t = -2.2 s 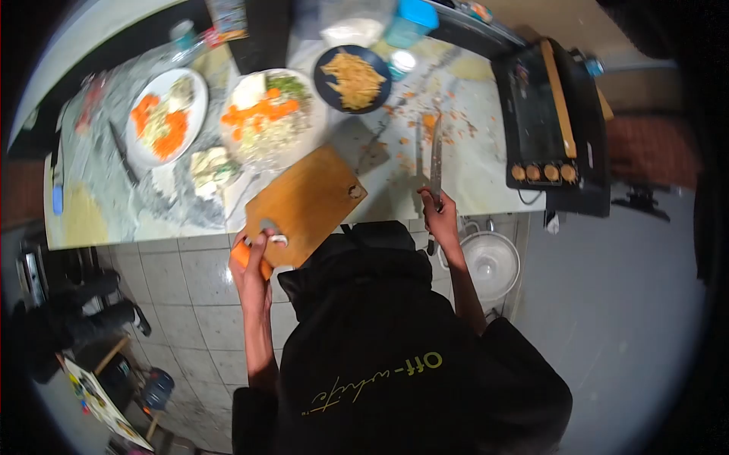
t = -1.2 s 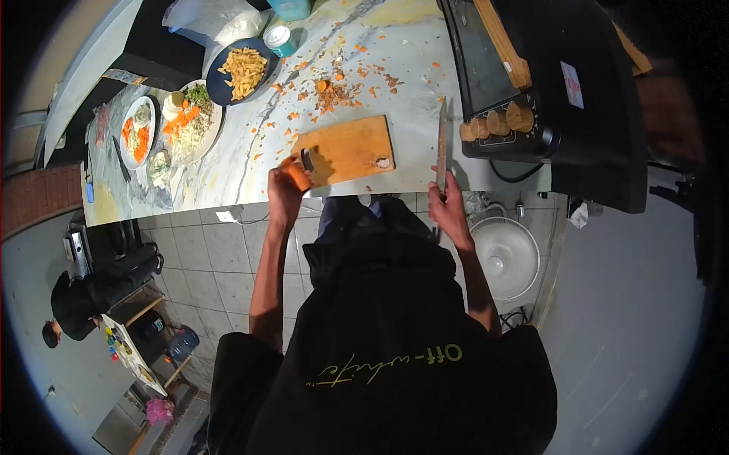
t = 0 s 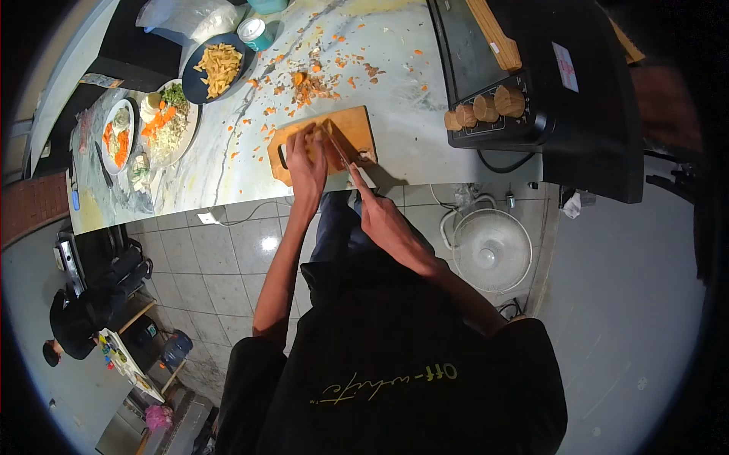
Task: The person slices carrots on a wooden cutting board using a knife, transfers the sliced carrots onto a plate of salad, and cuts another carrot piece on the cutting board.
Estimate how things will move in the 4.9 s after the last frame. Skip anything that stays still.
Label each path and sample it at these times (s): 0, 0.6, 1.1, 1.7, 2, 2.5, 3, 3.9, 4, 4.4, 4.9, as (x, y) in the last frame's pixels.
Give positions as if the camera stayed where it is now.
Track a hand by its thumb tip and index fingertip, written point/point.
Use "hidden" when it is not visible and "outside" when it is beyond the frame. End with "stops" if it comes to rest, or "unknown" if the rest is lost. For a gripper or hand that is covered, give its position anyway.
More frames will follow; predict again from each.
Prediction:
large kitchen knife: (350, 165) (342, 169) (343, 167) (348, 162) (346, 159) (344, 161) (346, 161) (341, 167) (338, 169) (343, 175) (374, 163)
peeled carrot piece: (320, 146) (334, 156) (334, 156) (334, 156) (334, 156) (334, 156) (334, 156) (334, 156) (334, 156) (340, 147) (343, 153)
left hand: (318, 136)/(312, 126) (372, 117)/(377, 106) (377, 126)/(384, 113) unknown
right hand: (365, 208)/(362, 163) (354, 217)/(350, 172) (356, 213)/(345, 177) (358, 210)/(353, 169) (360, 210)/(355, 168) (359, 211)/(352, 170) (373, 205)/(355, 166) (373, 207)/(352, 171) (370, 210)/(348, 175) (372, 202)/(363, 179) (381, 198)/(379, 195)

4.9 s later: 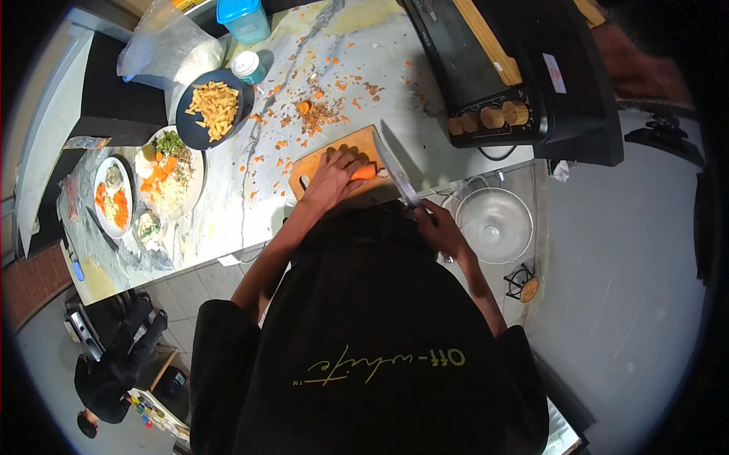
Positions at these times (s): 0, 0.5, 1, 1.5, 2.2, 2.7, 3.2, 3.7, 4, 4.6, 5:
large kitchen knife: (401, 180) (350, 183) (364, 156) (356, 166) (356, 168) (357, 168) (364, 167) (365, 182) (354, 155) (382, 162) (359, 172)
peeled carrot piece: (361, 173) (341, 192) (336, 171) stops
left hand: (365, 184)/(365, 160) (337, 196)/(343, 173) (286, 199)/(281, 196) (288, 170)/(288, 163) (321, 136)/(317, 135) (324, 136)/(320, 134) (326, 141)/(318, 121) (310, 147)/(305, 130) (297, 139)/(300, 137) (339, 184)/(333, 159) (303, 186)/(294, 164)
right hand: (416, 210)/(409, 207) (355, 207)/(347, 204) (364, 174)/(356, 172) (383, 172)/(377, 161) (384, 170)/(374, 163) (386, 169)/(382, 163) (383, 169)/(389, 163) (386, 177)/(388, 171) (374, 156)/(375, 146) (407, 171)/(419, 173) (385, 174)/(394, 170)

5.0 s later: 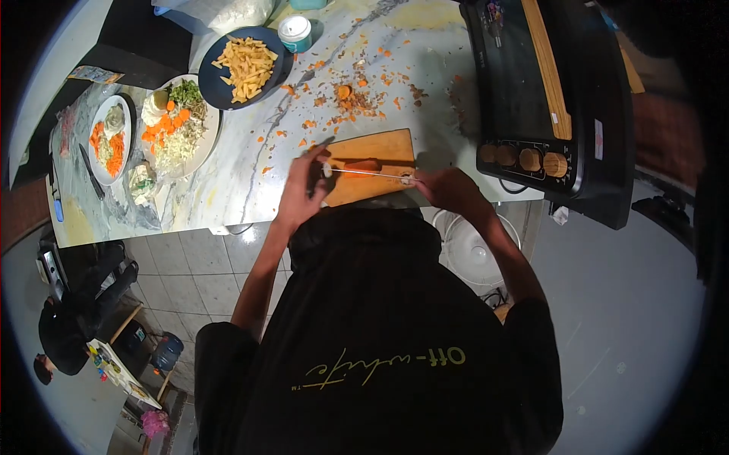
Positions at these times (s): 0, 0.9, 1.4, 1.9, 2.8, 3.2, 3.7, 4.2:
left hand: (328, 176)/(324, 150) (363, 137)/(359, 122) (362, 139)/(356, 120) (358, 143)/(359, 127) (361, 136)/(358, 120) (359, 133)/(359, 118) (361, 141)/(361, 124) (359, 135)/(358, 119)
right hand: (413, 184)/(422, 182) (403, 179)/(405, 173) (406, 185)/(399, 176) (402, 188)/(407, 185) (406, 183)/(407, 178) (408, 182)/(401, 172) (407, 193)/(406, 184) (410, 185)/(397, 170)

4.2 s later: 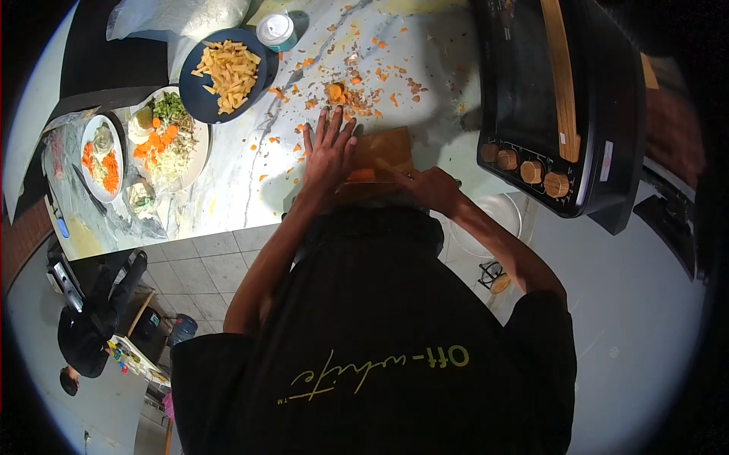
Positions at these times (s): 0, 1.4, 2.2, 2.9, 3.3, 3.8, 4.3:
large kitchen knife: (383, 183) (375, 171) (371, 174) (372, 174) (374, 181) (367, 178) (369, 177)
left hand: (353, 141)/(352, 121) (373, 184)/(343, 161) (367, 190)/(340, 166) (365, 193)/(339, 167) stops
right hand: (407, 187)/(395, 172) (395, 193)/(392, 179) (389, 196)/(392, 187) (393, 194)/(396, 188) (396, 197)/(401, 195) (387, 199)/(393, 192) (389, 201)/(393, 193)

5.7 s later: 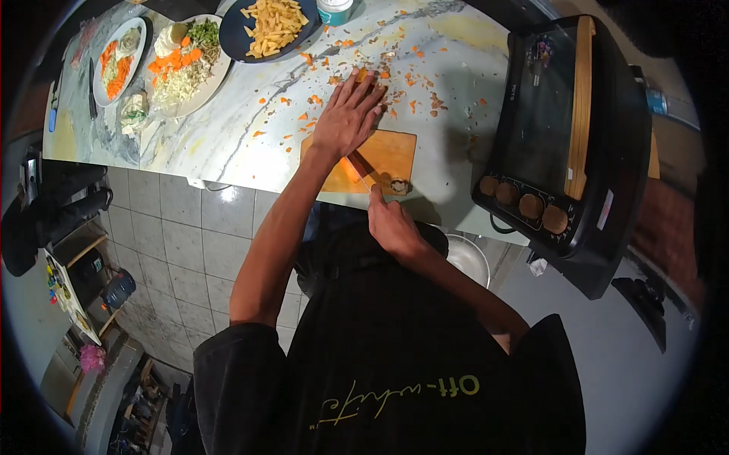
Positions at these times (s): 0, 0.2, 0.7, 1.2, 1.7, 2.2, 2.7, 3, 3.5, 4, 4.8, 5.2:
large kitchen knife: (366, 176) (364, 180) (362, 179) (377, 194) (375, 183) (374, 180) (375, 182) (369, 180) (367, 176) (366, 173) (368, 173) (363, 167)
left hand: (377, 110)/(383, 88) (379, 108)/(384, 82) (374, 105)/(381, 78) (374, 118)/(377, 93) (335, 146)/(334, 126) (346, 141)/(363, 118) (347, 150)/(364, 128) (348, 138)/(360, 115) (345, 135)/(358, 109) stops
right hand: (375, 208)/(378, 195) (374, 209)/(378, 193) (366, 206)/(371, 192) (387, 210)/(399, 208) (386, 196)/(396, 188) (390, 189)/(401, 179) (401, 196)/(405, 195) (398, 185)/(398, 187) (392, 180)/(393, 181) (387, 179)/(390, 180) (386, 143)/(395, 124) (375, 155)/(386, 135)

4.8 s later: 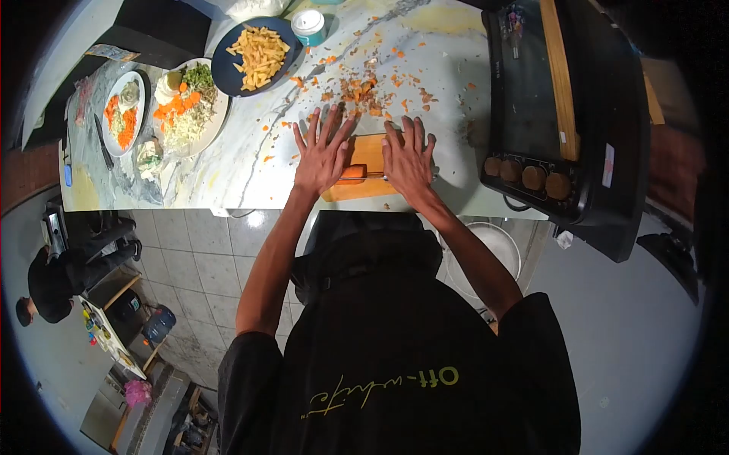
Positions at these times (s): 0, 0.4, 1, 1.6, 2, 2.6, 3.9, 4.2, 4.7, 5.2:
large kitchen knife: (374, 176) (368, 171) (365, 176) (404, 187) (443, 173) (446, 167) (429, 185) (416, 187) (412, 184) (413, 173)
peeled carrot piece: (352, 174) (352, 174) (350, 192) (364, 209) (396, 200) (445, 182) (411, 164) (400, 154) (401, 152) (406, 150)
left hand: (344, 143)/(351, 118) (344, 144)/(348, 121) (347, 205)/(348, 182) (346, 205)/(352, 188) (354, 187)/(335, 170) (410, 182)/(412, 158) (399, 180)/(401, 160) (397, 180)/(395, 161) stops
right hand: (385, 145)/(390, 125) (377, 159)/(383, 138) (394, 182)/(382, 166) (427, 200)/(420, 183) (448, 205)/(442, 195) (448, 198)/(444, 191) (439, 208)/(433, 195) (427, 212)/(426, 191) (427, 214)/(423, 188) (424, 202)/(423, 175)

